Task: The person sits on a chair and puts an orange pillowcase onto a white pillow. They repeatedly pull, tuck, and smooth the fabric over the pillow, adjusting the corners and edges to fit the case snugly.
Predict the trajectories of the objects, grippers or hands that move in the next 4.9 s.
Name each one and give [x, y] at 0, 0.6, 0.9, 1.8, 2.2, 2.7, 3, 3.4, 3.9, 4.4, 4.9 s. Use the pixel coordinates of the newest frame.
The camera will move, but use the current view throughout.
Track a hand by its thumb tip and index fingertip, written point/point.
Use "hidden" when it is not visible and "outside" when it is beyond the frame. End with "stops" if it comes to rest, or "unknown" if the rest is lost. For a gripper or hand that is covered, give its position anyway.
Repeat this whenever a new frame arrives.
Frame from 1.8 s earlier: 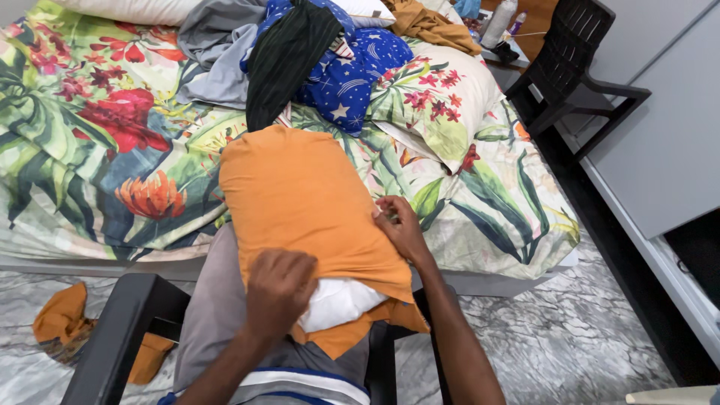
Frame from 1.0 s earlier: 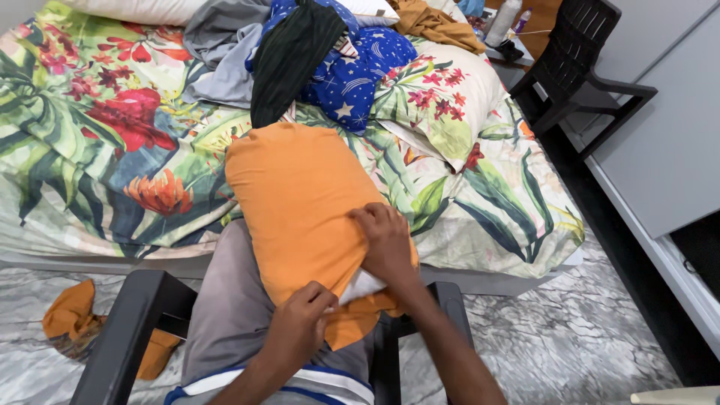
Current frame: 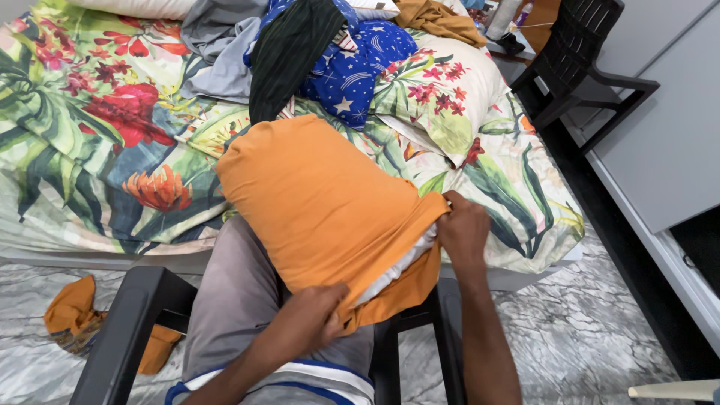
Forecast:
white pillow in orange pillowcase: [328, 219] [338, 224] [335, 222] [296, 280] [291, 279] [294, 276] [292, 276] [292, 288] [291, 284] [287, 282] [285, 282]
left hand: [334, 313]/[342, 298] [313, 246]/[308, 235] [271, 209]/[278, 215] [242, 219]/[224, 202] [294, 183]/[289, 175] [293, 175]/[289, 172] [285, 163]/[282, 164] [293, 192]/[281, 200] [271, 193]/[257, 206] [253, 198]/[240, 210] [235, 203]/[228, 199]
right hand: [445, 208]/[442, 196] [461, 231]/[459, 241] [439, 228]/[441, 212] [378, 286]/[372, 275] [336, 187]/[338, 182] [332, 177]/[337, 177] [340, 167]/[342, 170] [322, 198]/[336, 211] [326, 205]/[348, 221] [344, 215]/[352, 225] [338, 216]/[350, 208]

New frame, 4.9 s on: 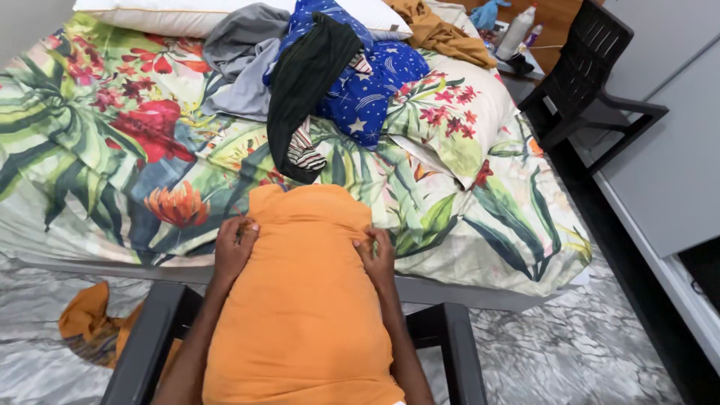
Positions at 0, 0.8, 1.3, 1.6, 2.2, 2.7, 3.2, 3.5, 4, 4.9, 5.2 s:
white pillow in orange pillowcase: [302, 304] [307, 313] [384, 268] [340, 287] [321, 266] [324, 279] [327, 278] [326, 289] [318, 291] [318, 287] [320, 285]
left hand: [257, 226]/[251, 222] [283, 271]/[260, 232] [339, 273]/[335, 243] [270, 230]/[270, 212] [285, 180]/[276, 186] [278, 187]/[278, 199] [292, 188]/[284, 188] [293, 192]/[286, 194] [282, 198]/[280, 204] [313, 187]/[311, 184] [325, 187]/[323, 184]
right hand: [354, 240]/[366, 233] [375, 263]/[364, 258] [407, 208]/[411, 185] [302, 225]/[304, 217] [362, 184]/[367, 182] [374, 193]/[376, 195] [381, 189]/[380, 195] [369, 198]/[373, 207] [342, 195]/[349, 204] [351, 199]/[353, 198] [358, 191]/[359, 192]

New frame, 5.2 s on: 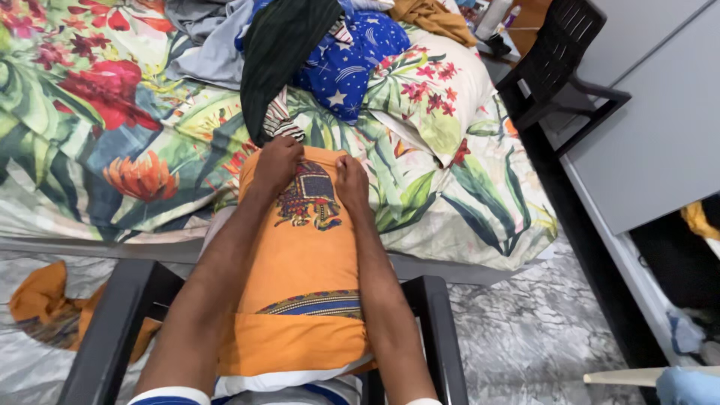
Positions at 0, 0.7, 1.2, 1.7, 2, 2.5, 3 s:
left hand: [305, 158]/[302, 155] [320, 189]/[304, 185] [310, 181]/[299, 190] [300, 185]/[283, 180] [307, 193]/[282, 200] [283, 188]/[264, 196] [277, 199]/[269, 196]
right hand: [339, 163]/[340, 165] [329, 178]/[342, 187] [326, 186]/[345, 203] [338, 199]/[347, 204] [334, 200]/[352, 208] [326, 192]/[335, 203] [304, 209]/[319, 187]

